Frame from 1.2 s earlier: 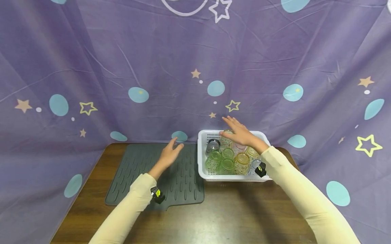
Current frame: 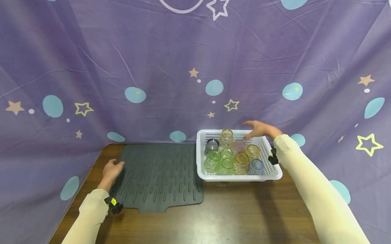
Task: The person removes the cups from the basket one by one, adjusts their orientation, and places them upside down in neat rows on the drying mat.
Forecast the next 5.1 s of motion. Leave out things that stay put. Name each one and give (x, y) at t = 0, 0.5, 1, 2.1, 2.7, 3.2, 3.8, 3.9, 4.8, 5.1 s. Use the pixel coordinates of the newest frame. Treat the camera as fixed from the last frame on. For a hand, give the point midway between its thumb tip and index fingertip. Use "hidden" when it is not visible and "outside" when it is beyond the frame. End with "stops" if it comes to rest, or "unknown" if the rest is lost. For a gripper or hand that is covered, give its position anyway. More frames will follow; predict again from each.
pale amber glass cup: (226, 138) (226, 138) (226, 138) (225, 136) (223, 136) (222, 134) (209, 122) (204, 120) (165, 115) (160, 128)
left hand: (114, 160) (113, 166) (111, 169) stops
right hand: (239, 132) (234, 132) (226, 132) (222, 138) (221, 137) (218, 135) (205, 121) (202, 119) (161, 118) (155, 129)

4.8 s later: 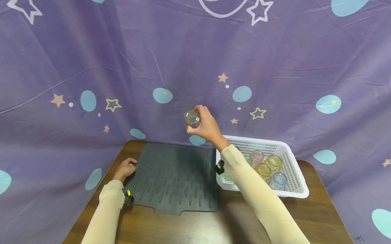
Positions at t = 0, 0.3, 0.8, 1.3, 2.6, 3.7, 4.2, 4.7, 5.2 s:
pale amber glass cup: (192, 119) (185, 130) (175, 145) (172, 152) stops
right hand: (186, 120) (179, 130) (169, 143) (167, 150) (166, 152) (201, 128) (229, 129) (230, 134) (227, 141)

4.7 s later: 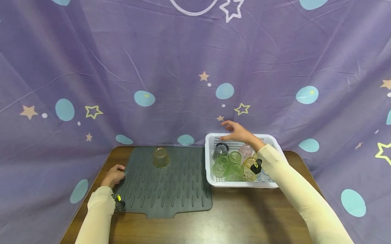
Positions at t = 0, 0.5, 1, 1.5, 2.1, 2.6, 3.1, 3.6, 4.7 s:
dark gray glass cup: (221, 150) (221, 150) (221, 150) (219, 150) (219, 149) (219, 148) (221, 136) (217, 126) (186, 135)
right hand: (217, 132) (215, 139) (214, 145) (212, 148) (214, 150) (216, 148) (220, 135) (219, 125) (183, 133)

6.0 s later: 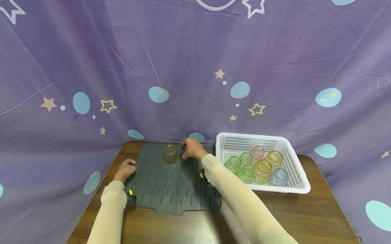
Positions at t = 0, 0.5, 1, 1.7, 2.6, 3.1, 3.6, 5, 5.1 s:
right hand: (178, 151) (178, 149) (177, 149) (177, 147) (181, 136) (207, 125) (219, 148) (227, 165) (227, 165)

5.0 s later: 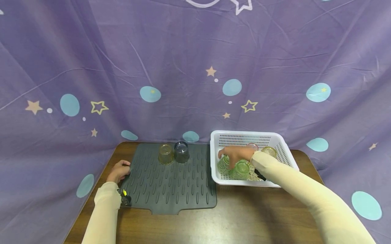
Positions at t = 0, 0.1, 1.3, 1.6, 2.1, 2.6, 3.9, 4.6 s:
green glass cup: (225, 163) (225, 163) (223, 149) (216, 142) (203, 139) (180, 144) hidden hidden
right hand: (221, 163) (222, 163) (218, 149) (211, 143) (197, 139) (175, 145) (181, 137) (186, 146)

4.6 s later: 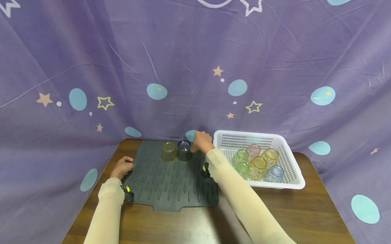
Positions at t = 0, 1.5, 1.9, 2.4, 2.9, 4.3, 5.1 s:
green glass cup: (241, 157) (241, 157) (241, 157) (241, 157) hidden (237, 157) (234, 153)
right hand: (190, 145) (189, 143) (193, 129) (214, 130) (227, 147) (228, 157) (228, 152)

